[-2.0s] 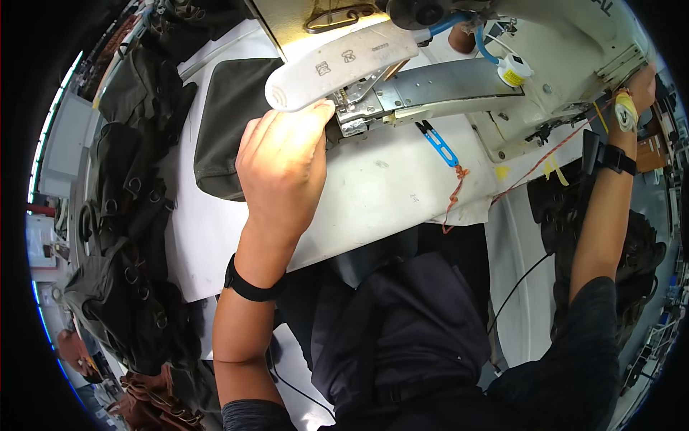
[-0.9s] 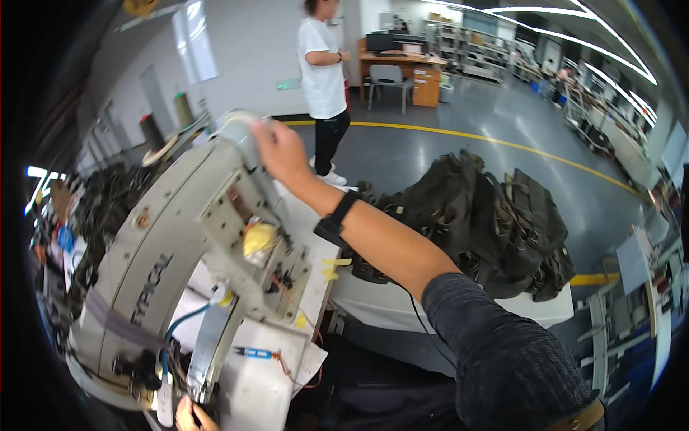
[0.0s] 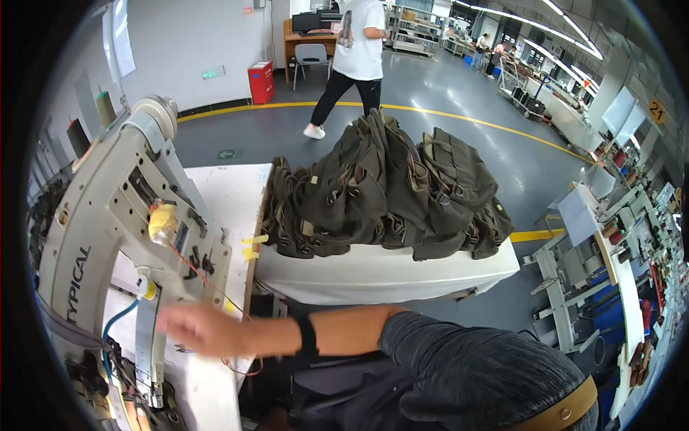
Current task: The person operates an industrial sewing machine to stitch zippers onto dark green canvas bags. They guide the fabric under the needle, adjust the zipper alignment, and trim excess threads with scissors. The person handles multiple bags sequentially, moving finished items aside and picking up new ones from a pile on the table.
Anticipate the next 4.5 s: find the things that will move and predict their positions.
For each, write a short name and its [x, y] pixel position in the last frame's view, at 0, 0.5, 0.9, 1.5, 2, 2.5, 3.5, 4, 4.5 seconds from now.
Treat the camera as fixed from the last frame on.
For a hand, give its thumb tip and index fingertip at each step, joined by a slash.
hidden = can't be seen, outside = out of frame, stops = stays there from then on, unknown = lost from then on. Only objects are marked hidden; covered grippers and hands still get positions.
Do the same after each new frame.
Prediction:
dark green canvas bag: hidden [136, 382] outside outside outside outside outside [209, 429] [206, 428]
left hand: [138, 406]/[129, 391] [144, 395]/[135, 379] [138, 413]/[129, 397] [152, 402]/[154, 391] [156, 405]/[165, 400] [167, 409]/[162, 401] [167, 407]/[158, 403] [166, 401]/[157, 397] [162, 401]/[153, 396]
right hand: [167, 330]/[164, 327] [150, 372]/[152, 374] [140, 402]/[145, 405] [147, 381]/[150, 379] [176, 390]/[173, 386] [171, 402]/[174, 407] [166, 392]/[163, 384] [156, 380]/[151, 372] [152, 386]/[149, 384]

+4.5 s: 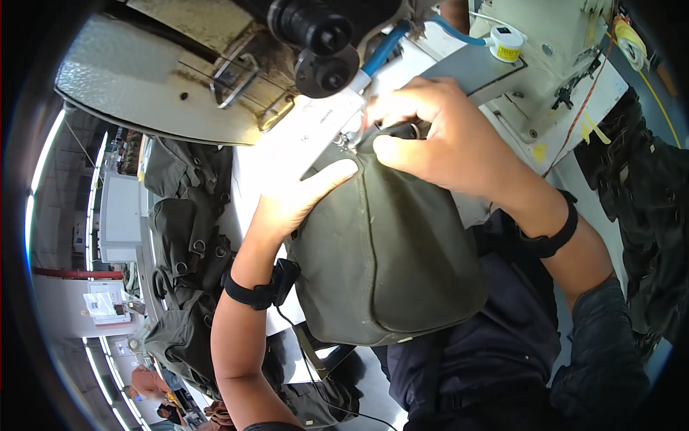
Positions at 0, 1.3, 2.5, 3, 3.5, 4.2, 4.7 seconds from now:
dark green canvas bag: [388, 246] [384, 246] [286, 199] [301, 201] [307, 200] [283, 170] [282, 182]
left hand: [354, 166]/[340, 151] [338, 156]/[330, 149] [343, 213]/[350, 163] [360, 198]/[334, 168] [363, 206]/[356, 162] [363, 202]/[366, 161] [350, 204]/[360, 160]
right hand: [377, 146]/[370, 140] [382, 128]/[385, 119] [377, 186]/[370, 176] [364, 203]/[351, 182] [389, 192]/[375, 179] unknown

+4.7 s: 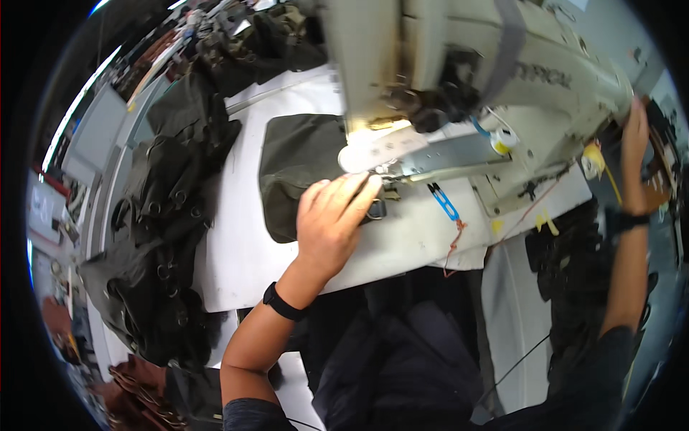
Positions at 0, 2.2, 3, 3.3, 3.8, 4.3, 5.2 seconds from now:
dark green canvas bag: [304, 172] [301, 174] hidden hidden [321, 169] [306, 174] [329, 192]
hinged metal seam guide: [394, 151] [394, 151] hidden hidden hidden [406, 147] [415, 146]
left hand: [347, 213]/[375, 182] [353, 207]/[376, 175] [366, 207]/[354, 174] [373, 210]/[367, 182] [360, 203]/[361, 176] [361, 204]/[358, 176] [357, 222]/[363, 192]
right hand: [632, 103]/[629, 94] [627, 113]/[617, 114] [577, 151]/[579, 148] [364, 155]/[382, 160] [388, 158]/[403, 170] [387, 158]/[398, 164] [379, 225]/[367, 206]

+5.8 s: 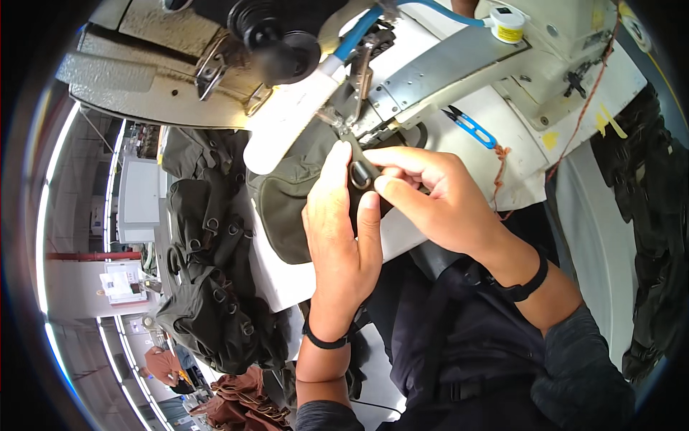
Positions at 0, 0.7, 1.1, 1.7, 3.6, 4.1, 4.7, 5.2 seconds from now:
dark green canvas bag: [299, 189] [299, 176] [305, 172] [307, 163] [280, 156] [280, 149] [283, 149] [286, 156]
hinged metal seam guide: [363, 84] [363, 84] [363, 84] [363, 84] [358, 101] [347, 109] [358, 109] [357, 102]
left hand: [371, 195]/[342, 153] [356, 161]/[340, 156] [346, 158]/[340, 156] [336, 139]/[332, 138] [353, 178]/[351, 144] [347, 172]/[350, 148] [351, 173]/[350, 143] [349, 169]/[348, 142]
right hand: [383, 184]/[365, 160] [377, 155]/[377, 162] [375, 178]/[378, 173] [364, 145]/[378, 154] [384, 110]/[384, 103] [374, 104]/[371, 91] [374, 115]/[381, 108] [369, 109]/[375, 103]

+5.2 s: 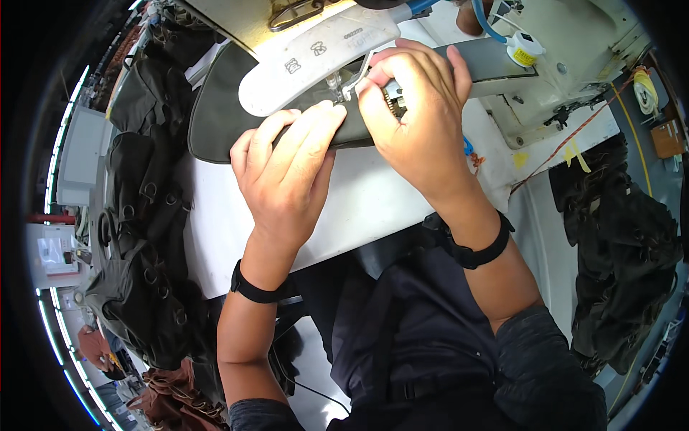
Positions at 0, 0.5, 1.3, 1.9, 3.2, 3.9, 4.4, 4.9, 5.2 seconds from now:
dark green canvas bag: [258, 116] [268, 121] [342, 96] [339, 104] [336, 109] [318, 94] [329, 97] [325, 90] [325, 91]
hinged metal seam guide: [362, 73] [358, 77] [364, 68] [379, 58] [386, 52] stops
left hand: [324, 145]/[337, 114] [351, 177]/[340, 124] [337, 136]/[328, 100] [344, 140]/[330, 106] [319, 140]/[318, 105] [325, 135]/[336, 112] [322, 127]/[325, 109] [322, 117]/[323, 103] [318, 116]/[316, 101]
right hand: [367, 85]/[377, 80] [366, 83]/[377, 83] [388, 72]/[395, 73] [355, 80]/[380, 67] [343, 144]/[337, 153] [349, 125]/[331, 135] [344, 131]/[339, 154] [351, 126]/[336, 141] [349, 130]/[336, 147]

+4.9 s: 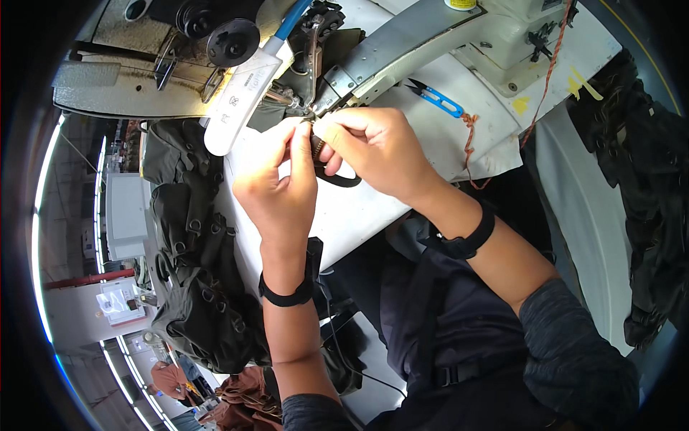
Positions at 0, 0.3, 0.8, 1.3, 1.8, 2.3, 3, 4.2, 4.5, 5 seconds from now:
dark green canvas bag: [293, 110] [294, 110] [295, 108] [295, 112] [298, 114] [297, 119] stops
left hand: [299, 132]/[296, 120] [296, 132]/[291, 121] [294, 136]/[295, 123] [301, 146]/[301, 129] [308, 148]/[306, 128] [308, 160]/[310, 126] [307, 160]/[311, 136] [315, 150]/[303, 135] [308, 148]/[305, 137] [307, 150]/[306, 137]
right hand: [324, 131]/[319, 147] [324, 134]/[322, 152] [324, 136]/[324, 144] [324, 137]/[322, 151] [327, 137]/[326, 150] [327, 143]/[324, 146] [333, 143]/[325, 147] [339, 134]/[325, 148] [343, 133]/[327, 149] [323, 132]/[319, 156]

